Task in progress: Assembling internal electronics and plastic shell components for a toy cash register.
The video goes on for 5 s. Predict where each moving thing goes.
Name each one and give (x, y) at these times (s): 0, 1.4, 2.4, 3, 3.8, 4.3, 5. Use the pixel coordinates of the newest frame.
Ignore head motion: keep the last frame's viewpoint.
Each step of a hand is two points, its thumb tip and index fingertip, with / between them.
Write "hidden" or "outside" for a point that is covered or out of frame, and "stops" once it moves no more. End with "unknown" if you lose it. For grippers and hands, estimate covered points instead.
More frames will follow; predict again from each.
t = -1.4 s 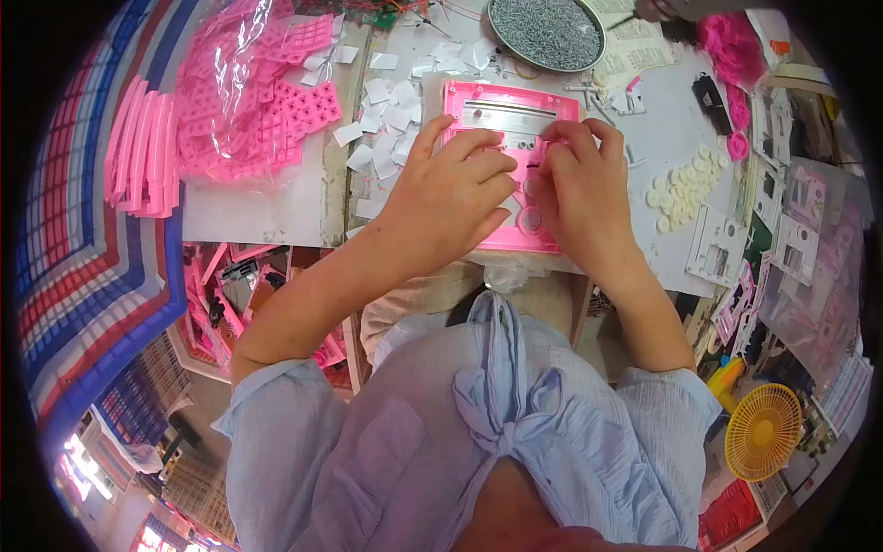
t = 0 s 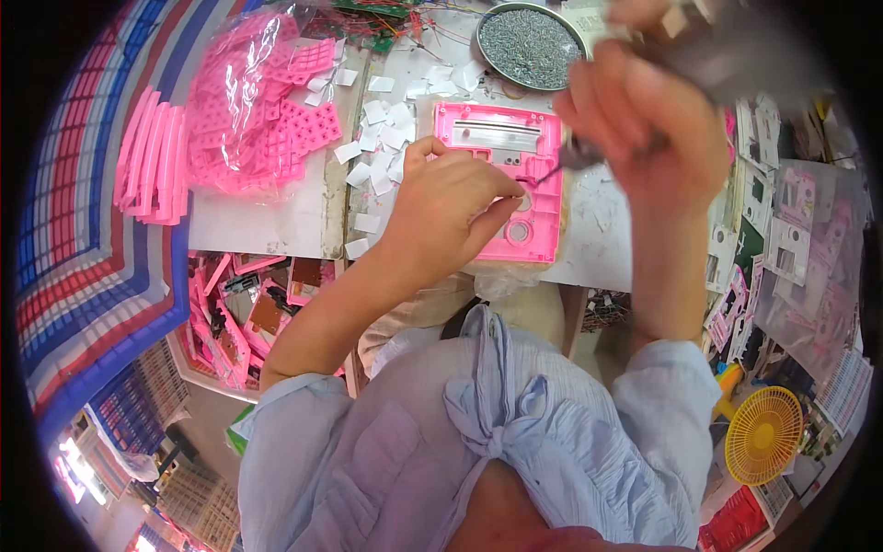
grey electric screwdriver: (690, 76) (646, 203) (787, 92) stops
pink keypad button sheet: hidden hidden (407, 148) (494, 226) hidden hidden (471, 175)
brown circuit board with wires: hidden hidden hidden hidden hidden outside (424, 62)
left hand: (505, 203)/(513, 195) (505, 230)/(516, 217) (362, 115)/(417, 118) (425, 231)/(434, 234) (425, 191)/(428, 168) outside (441, 75)/(447, 48)
right hand: (662, 80)/(608, 38) (521, 196)/(546, 179) (665, 181)/(739, 154) (496, 234)/(497, 217) (460, 271)/(458, 169) (458, 283)/(454, 176) (543, 87)/(467, 105)

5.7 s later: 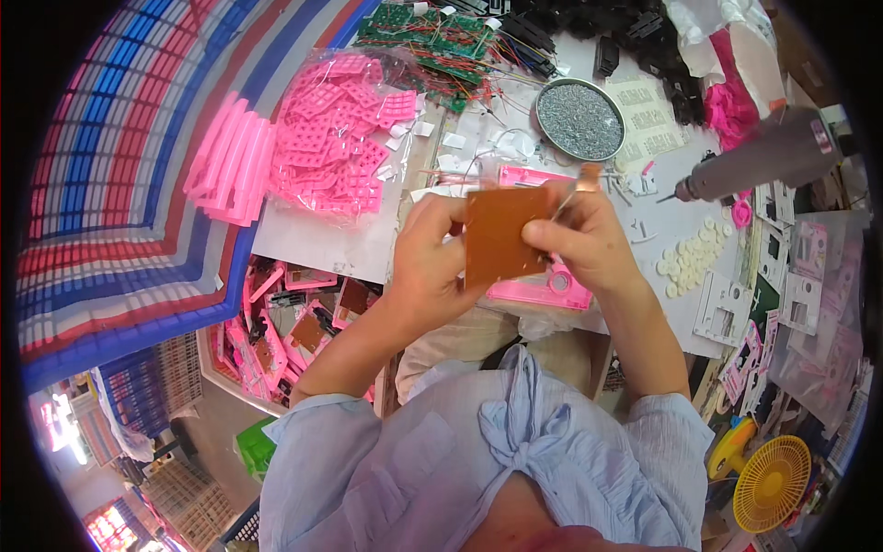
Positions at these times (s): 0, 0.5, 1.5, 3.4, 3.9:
brown circuit board with wires: (505, 235) (479, 227) (476, 249) (539, 238) (524, 228)
left hand: (502, 260)/(497, 223) (482, 249)/(500, 221) (476, 272)/(491, 256) (508, 324)/(518, 281) (484, 310)/(487, 261)
right hand: (527, 229)/(514, 214) (582, 168)/(546, 182) (514, 261)/(509, 254) (548, 233)/(536, 214) (534, 219)/(535, 193)

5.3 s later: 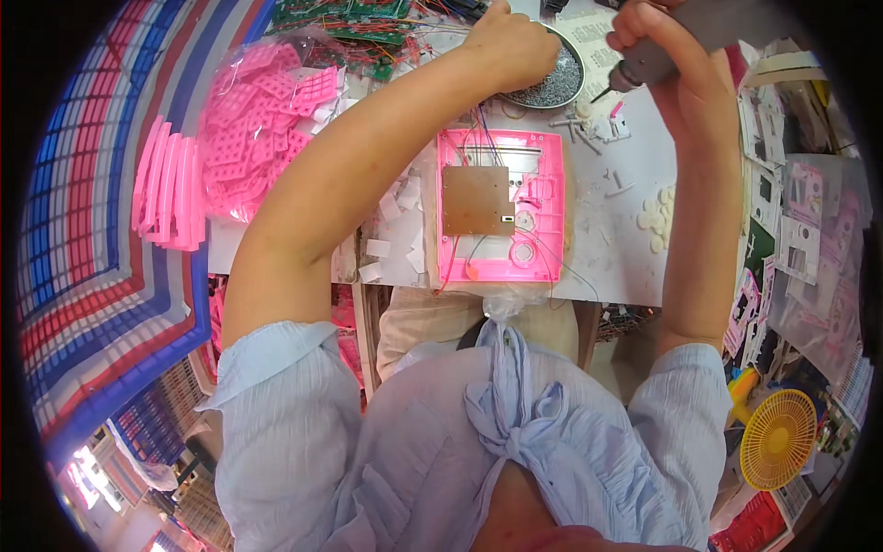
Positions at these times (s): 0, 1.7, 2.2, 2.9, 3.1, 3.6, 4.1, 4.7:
grey electric screwdriver: (697, 30) (746, 167) (678, 138) (614, 130) (686, 165) (714, 180) (644, 190) (613, 220)
left hand: (537, 61)/(524, 62) (533, 54)/(521, 52) (484, 227)/(479, 216) (484, 235)/(478, 229) (484, 224)/(480, 218) (521, 182)/(517, 169) (521, 59)/(514, 61) (486, 97)/(478, 94)
right hand: (644, 10)/outside (668, 145)/(664, 100) (566, 138)/(558, 103) (487, 156)/(492, 134) (575, 192)/(530, 120) (616, 188)/(593, 126) (506, 219)/(497, 174) (456, 233)/(472, 214)

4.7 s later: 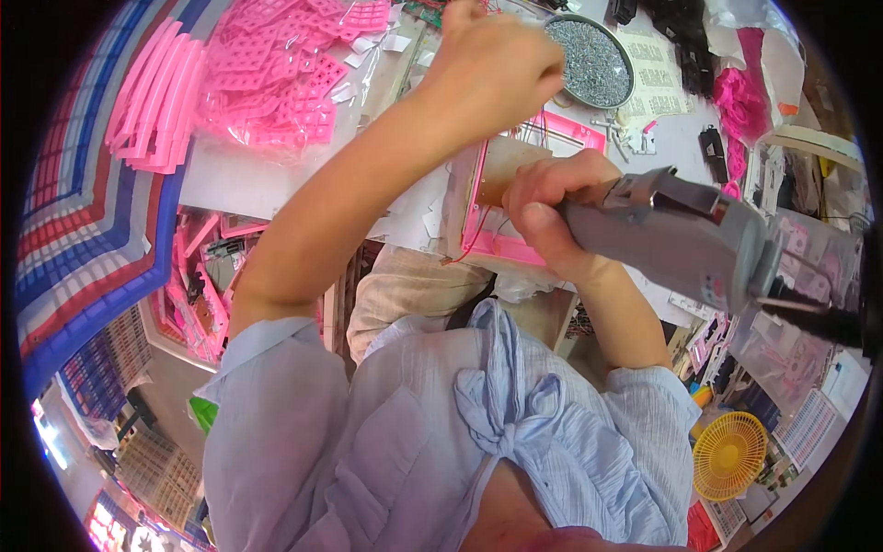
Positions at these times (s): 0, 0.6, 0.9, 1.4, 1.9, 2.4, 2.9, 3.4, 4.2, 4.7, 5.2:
grey electric screwdriver: (660, 232) (703, 210) (679, 127) (643, 89) (657, 89) (670, 90) (682, 92) stops
left hand: (557, 81)/(546, 75) (495, 200)/(493, 192) (470, 176)/(461, 153) (480, 242)/(491, 231) (482, 222)/(488, 213) (493, 206)/(494, 185) (496, 193)/(513, 169) (490, 204)/(492, 191) (508, 210)/(507, 206) (505, 202)/(507, 194) (501, 207)/(505, 196)
right hand: (517, 204)/(539, 189) (604, 196)/(586, 139) (542, 113)/(548, 90) (508, 107)/(514, 92) (539, 203)/(536, 161) (519, 203)/(519, 186) (521, 197)/(529, 186) (525, 196)/(535, 179) (529, 215)/(534, 200) (515, 236)/(519, 220) (518, 242)/(520, 226)

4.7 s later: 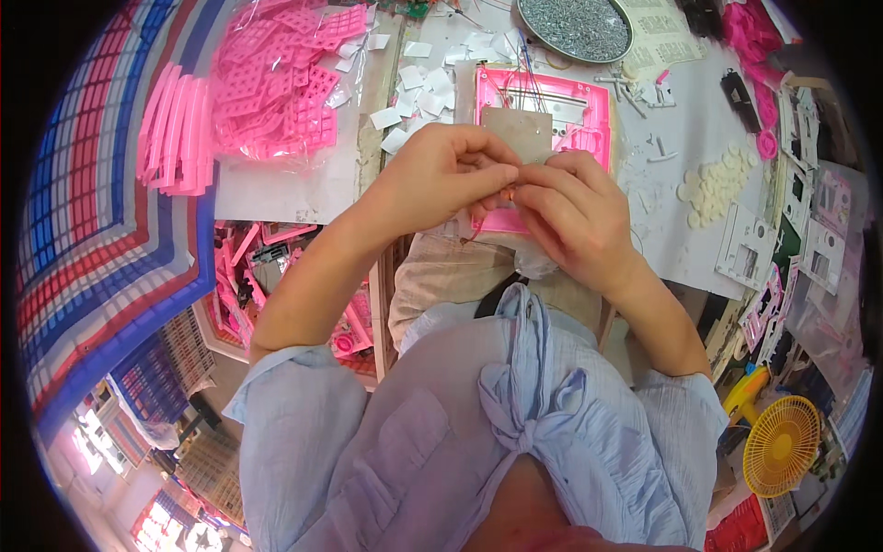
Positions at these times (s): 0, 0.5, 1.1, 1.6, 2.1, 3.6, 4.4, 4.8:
left hand: (508, 175)/(512, 167) (504, 180)/(510, 169) (502, 184)/(509, 170) (502, 195)/(505, 184) (450, 128)/(425, 108) (507, 226)/(539, 210) (566, 193)/(579, 182) (580, 203)/(595, 178)
right hand: (526, 209)/(524, 190) (530, 214)/(525, 197) (522, 215)/(521, 199) (526, 214)/(518, 196) (543, 238)/(513, 203) (560, 216)/(561, 181) (585, 248)/(582, 234) (594, 246)/(598, 235)

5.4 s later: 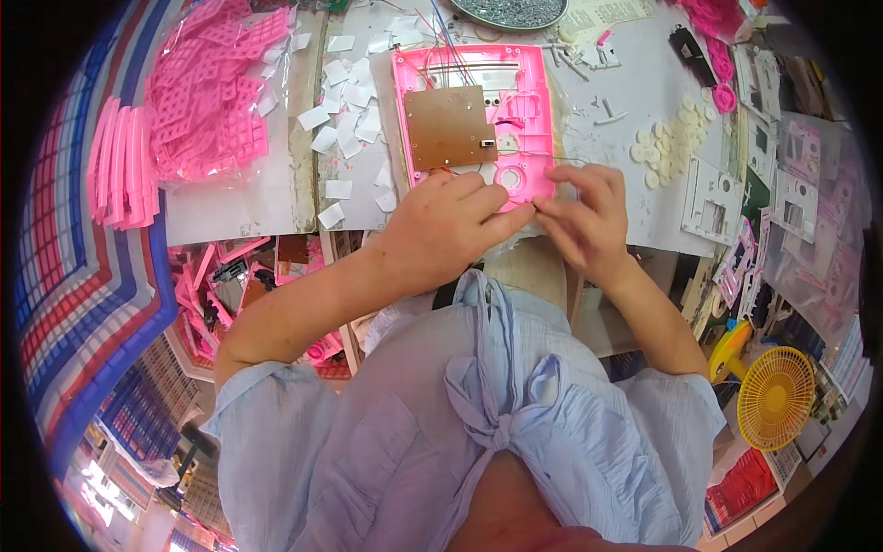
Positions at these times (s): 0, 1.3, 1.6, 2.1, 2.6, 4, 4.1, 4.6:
left hand: (490, 233)/(525, 208) (451, 65)/(449, 52) (464, 81)/(467, 58) (458, 74)/(453, 69) (477, 101)/(478, 95) (483, 85)/(475, 82) stops
right hand: (545, 215)/(541, 198) (447, 130)/(442, 122) (496, 76)/(492, 48) (506, 91)/(501, 78) (509, 132)/(517, 125) (506, 102)/(508, 91) (507, 103)/(509, 91) (513, 112)/(506, 97)

